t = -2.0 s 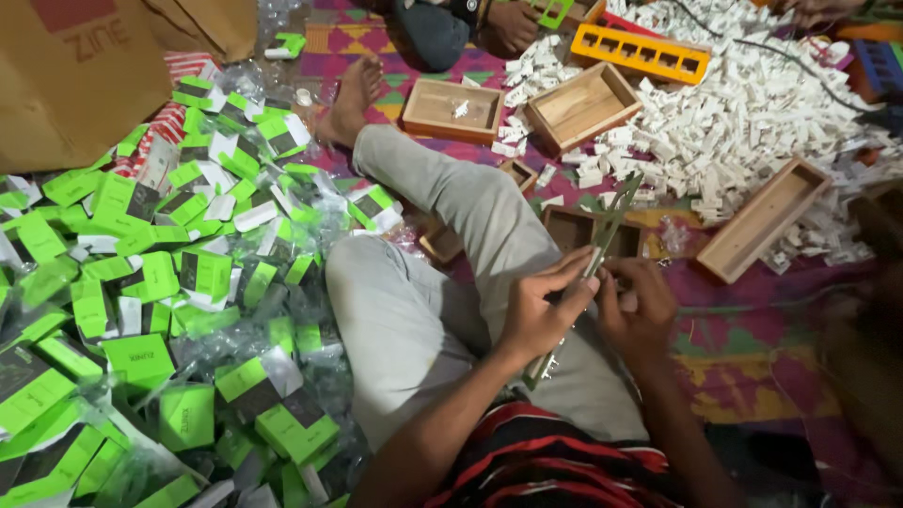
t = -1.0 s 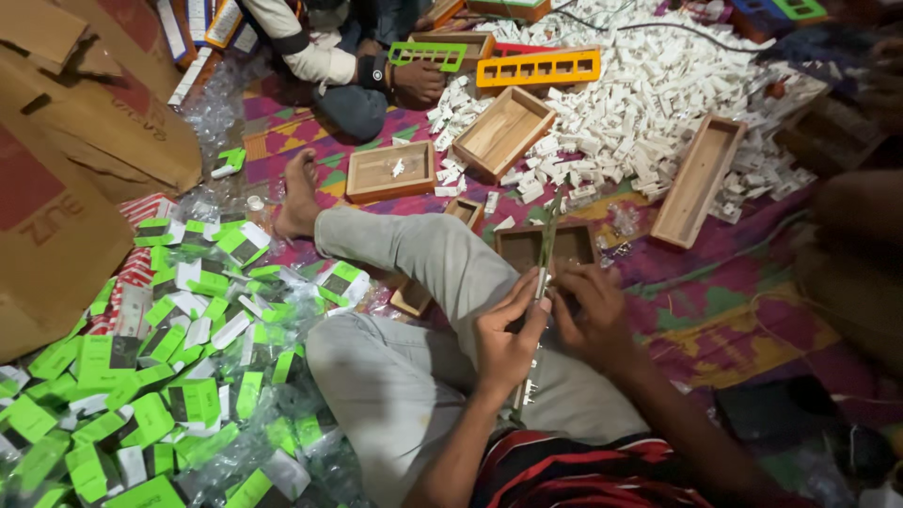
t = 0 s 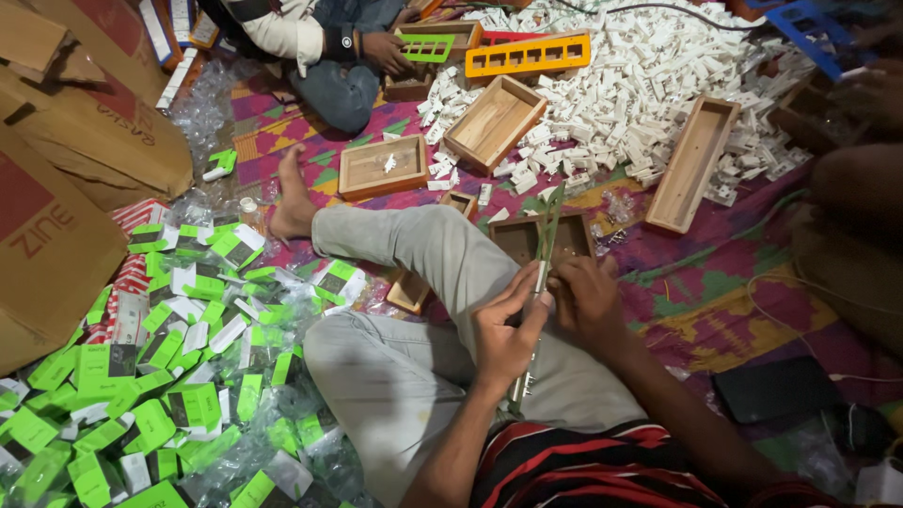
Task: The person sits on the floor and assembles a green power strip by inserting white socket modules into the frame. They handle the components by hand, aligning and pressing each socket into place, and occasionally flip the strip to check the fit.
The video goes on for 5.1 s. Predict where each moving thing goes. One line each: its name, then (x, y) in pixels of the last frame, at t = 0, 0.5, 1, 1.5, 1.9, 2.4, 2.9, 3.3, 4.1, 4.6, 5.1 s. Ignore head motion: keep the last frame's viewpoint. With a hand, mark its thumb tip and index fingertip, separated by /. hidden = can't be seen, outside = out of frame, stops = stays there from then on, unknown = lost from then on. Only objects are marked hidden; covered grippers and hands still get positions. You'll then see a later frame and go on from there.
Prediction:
left hand: (544, 297)/(539, 268) (541, 296)/(536, 267) (550, 307)/(541, 288) (539, 303)/(534, 282) stops
right hand: (553, 279)/(558, 271) (549, 280)/(557, 272) (549, 284)/(555, 277) (542, 288)/(545, 280) (544, 289)/(544, 276) (544, 290)/(544, 283) (546, 287)/(549, 276) (545, 287)/(549, 279) (543, 288)/(543, 276) stops

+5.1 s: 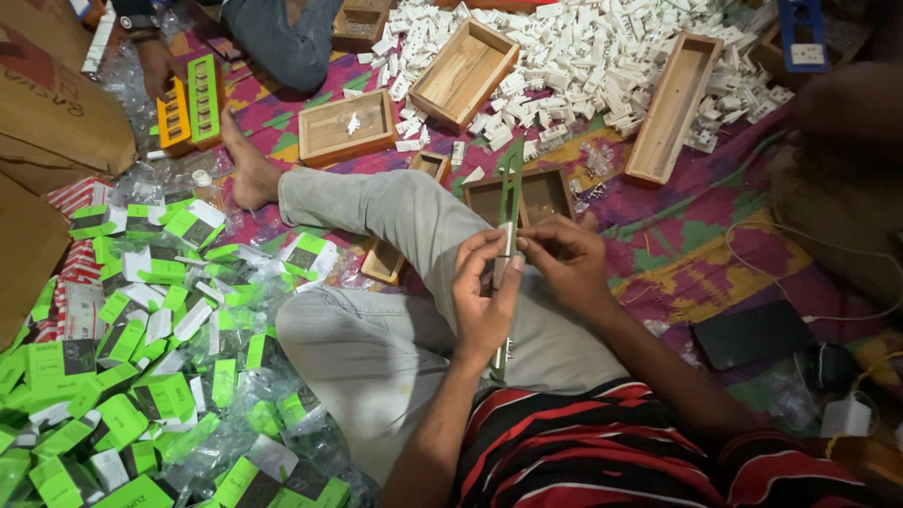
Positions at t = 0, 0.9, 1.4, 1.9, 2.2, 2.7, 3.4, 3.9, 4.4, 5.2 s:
left hand: (517, 261)/(512, 240) (519, 260)/(513, 241) (518, 259)/(510, 239) (523, 261)/(513, 242) (522, 261)/(512, 241) (519, 259)/(507, 242) (510, 251)/(500, 236) (495, 255)/(491, 238) stops
right hand: (522, 246)/(520, 234) (526, 246)/(524, 236) (525, 245)/(527, 235) (531, 246)/(532, 233) (528, 244)/(533, 232) (534, 275)/(522, 239) (531, 297)/(507, 250) (546, 239)/(535, 225) (531, 234)/(525, 225) (530, 231)/(525, 219)

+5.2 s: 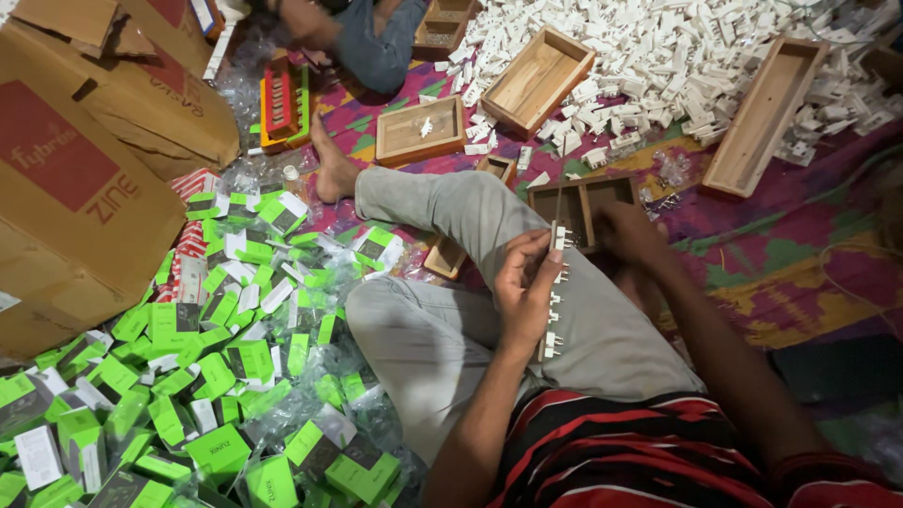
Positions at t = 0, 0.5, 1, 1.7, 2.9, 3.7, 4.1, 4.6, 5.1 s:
right hand: (602, 232)/(598, 220) (610, 206)/(608, 196) (571, 247)/(567, 231) (571, 250)/(571, 233) (588, 258)/(563, 230) (578, 242)/(574, 233) stops

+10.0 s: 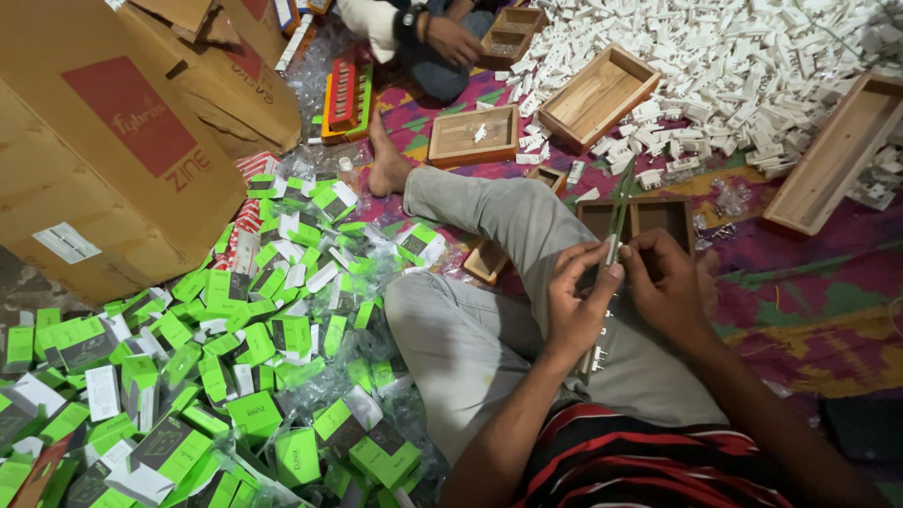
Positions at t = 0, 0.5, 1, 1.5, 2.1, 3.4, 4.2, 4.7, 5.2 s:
left hand: (615, 271)/(610, 248) (615, 271)/(611, 249) (617, 270)/(611, 249) (616, 270)/(611, 248) (615, 270)/(608, 248) (613, 271)/(606, 264) (619, 278)/(608, 268) (612, 272)/(605, 263) (603, 270)/(598, 257)
right hand: (623, 251)/(628, 252) (625, 253)/(630, 249) (624, 260)/(628, 249) (622, 259)/(629, 249) (623, 259)/(629, 249) (623, 262)/(625, 250) (617, 290)/(623, 254) (622, 288)/(621, 243) (630, 278)/(625, 254)

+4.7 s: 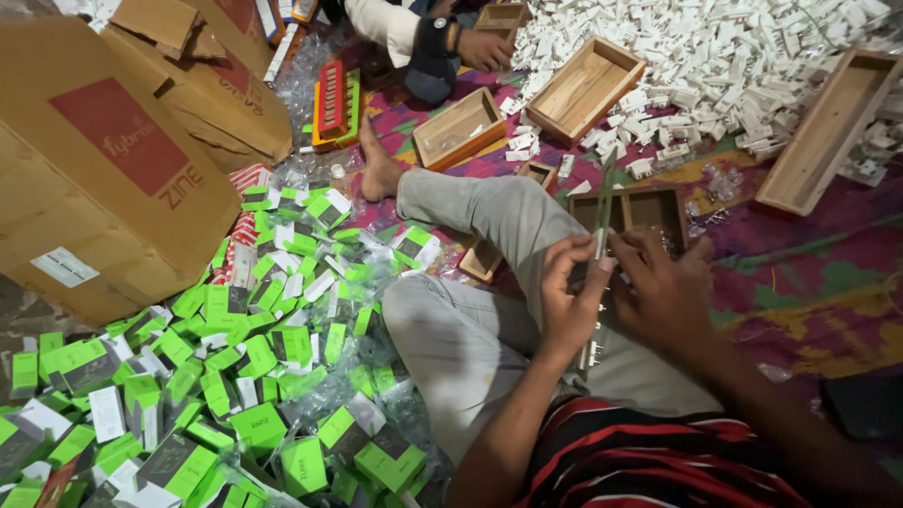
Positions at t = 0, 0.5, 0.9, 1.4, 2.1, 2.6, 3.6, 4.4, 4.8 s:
green power strip frame with white sockets: (598, 265) (592, 264) (593, 266) (600, 264) (607, 265) (618, 272) (609, 275) (573, 260) (580, 285)
left hand: (606, 264)/(599, 255) (597, 262)/(592, 249) (603, 263)/(594, 249) (615, 269)/(600, 250) (625, 279)/(618, 252) (642, 287)/(634, 260) (622, 285)/(616, 257) (569, 256)/(564, 239) (568, 263)/(576, 256)
right hand: (617, 280)/(614, 234) (624, 269)/(618, 245) (617, 282)/(608, 228) (626, 258)/(623, 230) (642, 250)/(635, 264) (656, 261)/(653, 268) (640, 268)/(637, 258) (643, 272)/(644, 265) (609, 308)/(610, 298)

